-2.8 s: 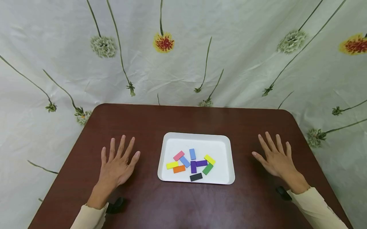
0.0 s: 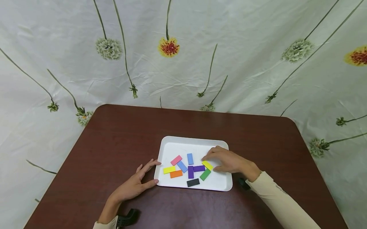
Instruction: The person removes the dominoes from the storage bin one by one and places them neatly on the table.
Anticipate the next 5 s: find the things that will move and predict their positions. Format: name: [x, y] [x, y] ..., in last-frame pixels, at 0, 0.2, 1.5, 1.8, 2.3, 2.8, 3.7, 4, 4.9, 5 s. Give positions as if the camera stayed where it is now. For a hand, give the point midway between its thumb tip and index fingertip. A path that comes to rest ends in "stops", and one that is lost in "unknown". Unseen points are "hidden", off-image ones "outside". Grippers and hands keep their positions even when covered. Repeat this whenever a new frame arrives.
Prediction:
yellow domino: [208, 165] [208, 165] [211, 165] [216, 157] [230, 149] [241, 148] stops
right hand: [201, 165] [201, 166] [204, 164] [208, 158] [222, 150] [233, 148] [233, 149] [232, 148] [218, 145] [216, 146]

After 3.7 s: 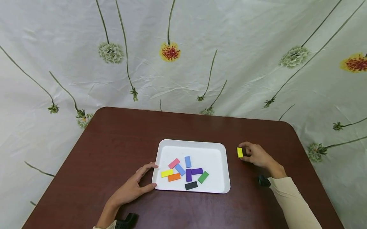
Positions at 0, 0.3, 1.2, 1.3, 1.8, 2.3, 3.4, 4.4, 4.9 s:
light blue domino: [188, 162] [188, 162] [188, 162] [188, 162] [188, 162] [188, 162] [188, 162] [196, 156] [207, 148]
right hand: [232, 152] [232, 151] [218, 148] [215, 149] [201, 153] [188, 157] [179, 162] [188, 156] [200, 149]

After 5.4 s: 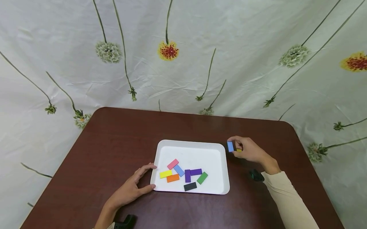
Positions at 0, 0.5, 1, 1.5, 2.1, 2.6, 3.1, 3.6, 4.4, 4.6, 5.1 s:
light blue domino: [231, 147] [246, 149] [248, 153] stops
green domino: [202, 178] [202, 178] [202, 178] [202, 178] [202, 178] [202, 178] [202, 178] [202, 178] [203, 176] [204, 176] [208, 168]
right hand: [223, 146] [238, 150] [240, 153] [239, 153] [234, 151] [212, 158] [200, 170] [197, 174] [197, 178] [198, 177] [202, 169]

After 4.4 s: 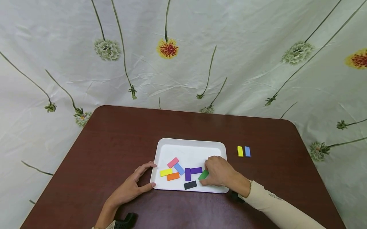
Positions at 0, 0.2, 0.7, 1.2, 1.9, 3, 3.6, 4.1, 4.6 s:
green domino: [204, 175] [204, 175] [208, 167] [224, 157] [248, 149] [255, 152] stops
right hand: [197, 177] [198, 176] [202, 168] [217, 158] [241, 150] [247, 153] [240, 150] [215, 156] [195, 166]

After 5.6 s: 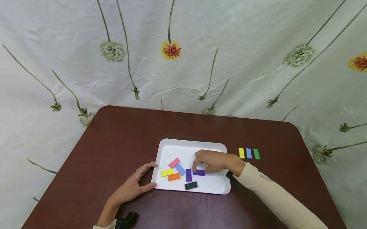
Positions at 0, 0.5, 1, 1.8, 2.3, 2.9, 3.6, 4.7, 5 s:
purple domino: [199, 172] [199, 173] [202, 172] [215, 153] [245, 149] [262, 151] [265, 154] stops
right hand: [192, 172] [192, 173] [194, 174] [208, 155] [238, 150] [254, 152] [257, 155] [218, 152] [203, 156]

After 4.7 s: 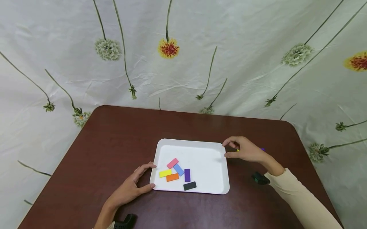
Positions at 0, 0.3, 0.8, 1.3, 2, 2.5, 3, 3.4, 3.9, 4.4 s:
purple domino: [188, 175] [188, 175] [188, 175] [188, 175] [188, 172] [193, 171] [214, 155] [245, 148] [267, 150] [271, 154]
right hand: [216, 151] [202, 156] [186, 169] [180, 174] [181, 173] [185, 170] [208, 156] [238, 149] [259, 151] [262, 154]

